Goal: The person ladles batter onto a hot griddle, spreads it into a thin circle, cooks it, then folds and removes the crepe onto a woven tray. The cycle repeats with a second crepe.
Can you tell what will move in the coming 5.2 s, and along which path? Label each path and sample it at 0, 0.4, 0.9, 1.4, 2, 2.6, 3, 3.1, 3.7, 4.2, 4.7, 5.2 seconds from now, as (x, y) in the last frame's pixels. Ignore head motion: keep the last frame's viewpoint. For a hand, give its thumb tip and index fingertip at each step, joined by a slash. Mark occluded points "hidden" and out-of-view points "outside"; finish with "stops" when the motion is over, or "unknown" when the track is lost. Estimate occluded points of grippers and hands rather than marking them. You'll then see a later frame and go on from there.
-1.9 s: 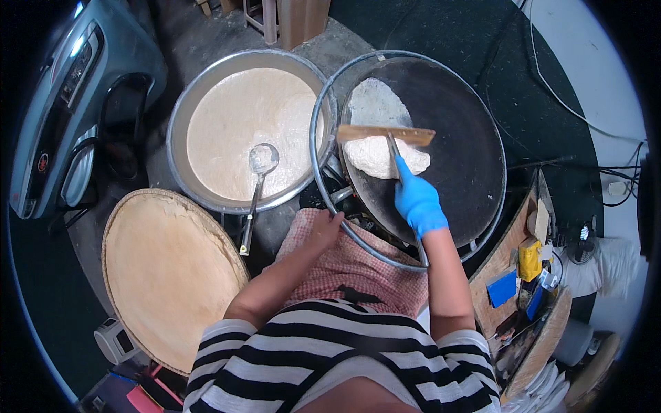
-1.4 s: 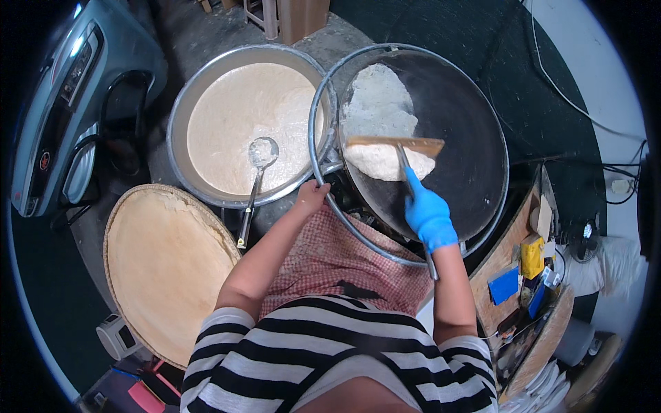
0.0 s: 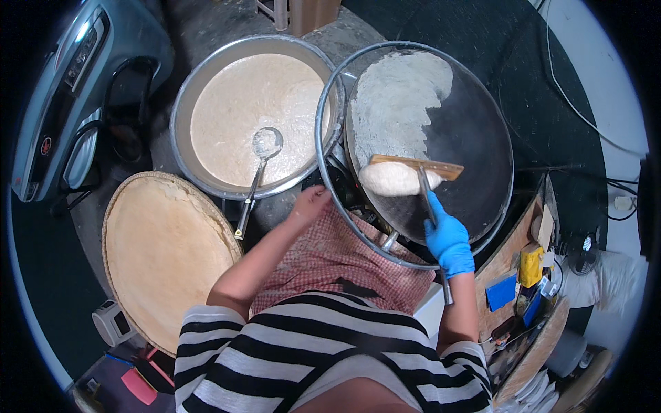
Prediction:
wooden T-shaped batter spreader with metal handle: (420, 172) (419, 173) (427, 176) (423, 158) (396, 144) (422, 177) (416, 173) (422, 167) (397, 143) (402, 151) (413, 157) (410, 145)
left hand: (331, 191)/(333, 197) (337, 191)/(335, 198) (329, 199)/(331, 202) (331, 179)/(330, 188) (342, 203)/(340, 210) (326, 191)/(328, 197) (334, 192)/(334, 199) (331, 180)/(330, 188) (335, 196)/(334, 201) (315, 160)/(319, 167) (333, 193)/(329, 199) (336, 195)/(335, 200)
right hand: (428, 219)/(428, 187) (426, 220)/(427, 188) (433, 219)/(435, 188) (430, 206)/(431, 174) (414, 197)/(412, 167) (432, 224)/(432, 193) (428, 222)/(426, 188) (432, 212)/(432, 180) (413, 195)/(412, 165) (416, 202)/(414, 173) (427, 206)/(425, 176) (424, 194)/(422, 164)

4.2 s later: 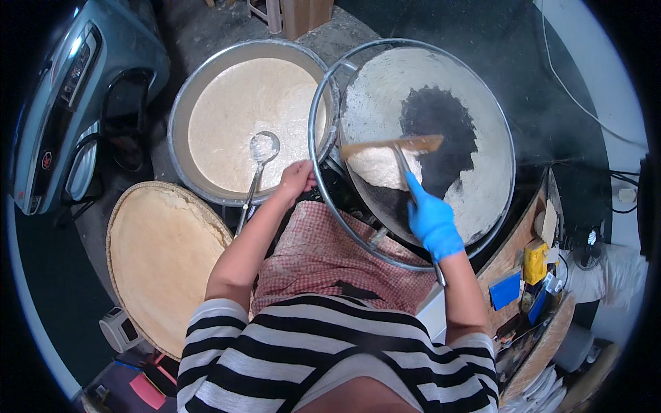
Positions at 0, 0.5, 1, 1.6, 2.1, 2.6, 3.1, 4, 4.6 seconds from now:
wooden T-shaped batter spreader with metal handle: (398, 152) (409, 157) (406, 145) (398, 106) (426, 110) (444, 136) (450, 147) (433, 143) (414, 134)
left hand: (311, 163)/(316, 170) (331, 196)/(327, 202) (333, 199)/(334, 203) (311, 154)/(314, 160) (300, 161)/(305, 167) (334, 214)/(336, 221) (310, 155)/(312, 163) (314, 166)/(319, 174) (337, 218)/(340, 225)
right hand: (414, 203)/(411, 173) (425, 207)/(422, 176) (422, 195)/(419, 164) (445, 131)/(433, 114) (455, 150)/(451, 130) (465, 173)/(464, 155) (471, 181)/(469, 161) (465, 180)/(461, 160) (457, 172)/(450, 153)

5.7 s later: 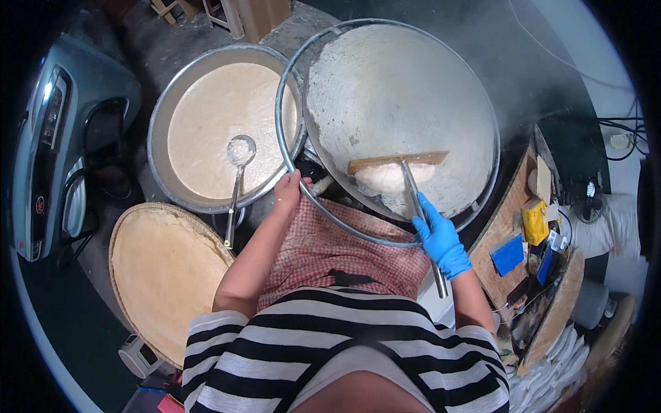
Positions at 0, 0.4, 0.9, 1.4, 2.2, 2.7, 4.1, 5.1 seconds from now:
wooden T-shaped batter spreader with metal handle: (404, 165) (429, 160) (261, 121) (372, 169) (328, 139) (351, 153) (365, 158) (365, 154)
blue plastic scraper: (507, 254) (507, 254) (507, 254) (507, 254) (506, 249) (450, 195) (456, 222) (430, 236)
left hand: (300, 172)/(306, 181) (328, 206)/(332, 211) (307, 181)/(310, 190) (386, 219)/(385, 219) (337, 200)/(340, 192) (331, 202)/(348, 200) (339, 190)/(350, 210) (340, 196)/(349, 206)
right hand: (416, 219)/(422, 194) (454, 192)/(452, 186) (321, 131)/(323, 128) (395, 226)/(403, 208) (505, 252)/(504, 252) (460, 194)/(463, 184) (450, 231)/(448, 216) (445, 254)/(438, 229)

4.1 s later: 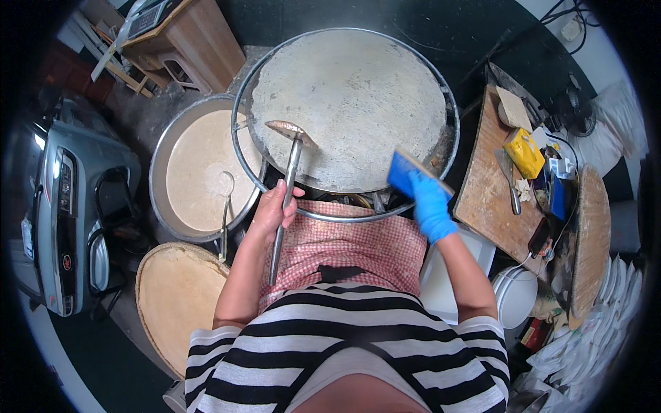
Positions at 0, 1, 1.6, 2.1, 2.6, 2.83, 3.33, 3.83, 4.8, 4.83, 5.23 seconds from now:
wooden T-shaped batter spreader with metal handle: (295, 147) (295, 143) (287, 136) (259, 147) (249, 150) (258, 149) (270, 143) (261, 147) (266, 153) (265, 154) (255, 157)
blue plastic scraper: (415, 177) (340, 181) (346, 180) (326, 187) (443, 119) (428, 139) (386, 205) (369, 198) (417, 156) (413, 160) (367, 213)
left hand: (281, 179)/(301, 195) (286, 184)/(301, 193) (278, 188)/(299, 192) (257, 192)/(276, 194) (254, 194)/(268, 194) (264, 193)/(276, 193) (273, 187)/(287, 188) (265, 192)/(279, 191) (277, 197)/(283, 195) (277, 197)/(283, 195) (269, 203)/(274, 200)
right hand: (422, 191)/(413, 176) (394, 203)/(365, 177) (360, 193)/(346, 181) (346, 202)/(330, 186) (452, 140)/(442, 123) (447, 156)/(439, 143) (395, 226)/(384, 205) (394, 218)/(380, 198) (431, 172)/(425, 154) (427, 181)/(420, 161) (377, 225)/(366, 207)

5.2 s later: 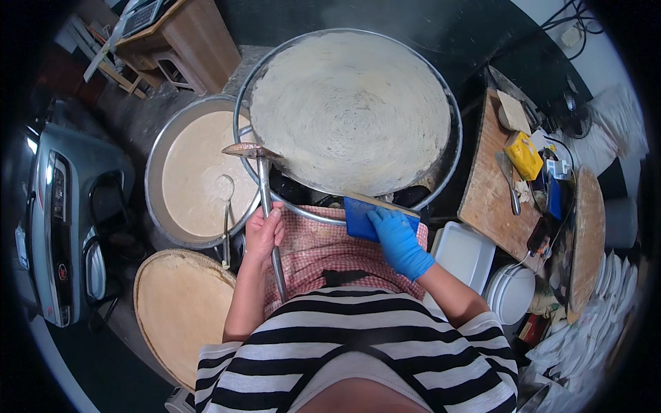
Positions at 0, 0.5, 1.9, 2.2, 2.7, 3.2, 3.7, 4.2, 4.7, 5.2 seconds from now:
wooden T-shaped batter spreader with metal handle: (261, 162) (241, 169) (228, 174) (231, 173) (240, 170) (233, 173) (240, 158) (414, 135) (477, 262) (458, 250)
blue plastic scraper: (378, 219) (421, 169) (361, 192) (387, 201) (366, 193) (347, 178) (367, 186) (404, 209) (475, 295) (462, 271)
left hand: (277, 209)/(282, 206) (263, 213)/(269, 209) (258, 217)/(263, 213) (256, 216)/(263, 212) (265, 215)/(270, 211) (262, 216)/(269, 212) (256, 201)/(273, 190) (381, 212)/(387, 194) (331, 238)/(336, 230) (317, 236)/(319, 228)
right hand: (385, 229)/(374, 211) (429, 193)/(426, 167) (368, 197)/(357, 190) (405, 206)/(389, 193) (373, 209)/(362, 193) (345, 195)/(337, 181) (373, 200)/(367, 186) (420, 224)/(409, 210) (478, 302)/(466, 301) (462, 277)/(451, 267)

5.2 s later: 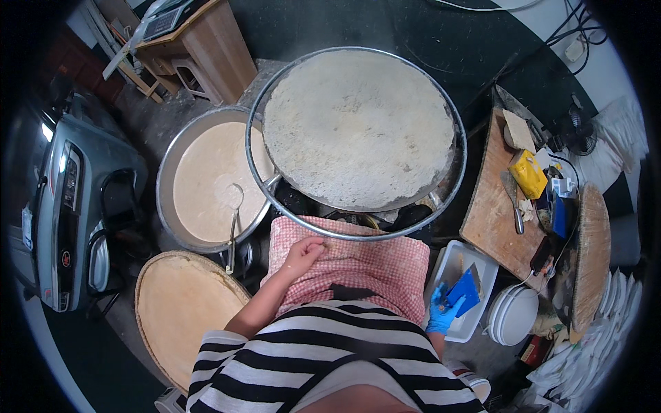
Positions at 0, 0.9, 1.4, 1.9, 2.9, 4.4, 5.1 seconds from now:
wooden T-shaped batter spreader with metal handle: (460, 268) (458, 291) stops
blue plastic scraper: (464, 290) (406, 246) (410, 244) (410, 243) (411, 244) (407, 242) (405, 241)
left hand: (321, 248)/(323, 240) (300, 236)/(301, 237) (299, 234)/(302, 237) (299, 233)/(301, 237) (298, 232)/(301, 237) stops
right hand: (463, 296)/(453, 285) (403, 262)/(411, 242) (406, 260)/(414, 241) (407, 259)/(414, 242) (409, 258)/(415, 241) (407, 258)/(414, 237) (407, 256)/(410, 238)

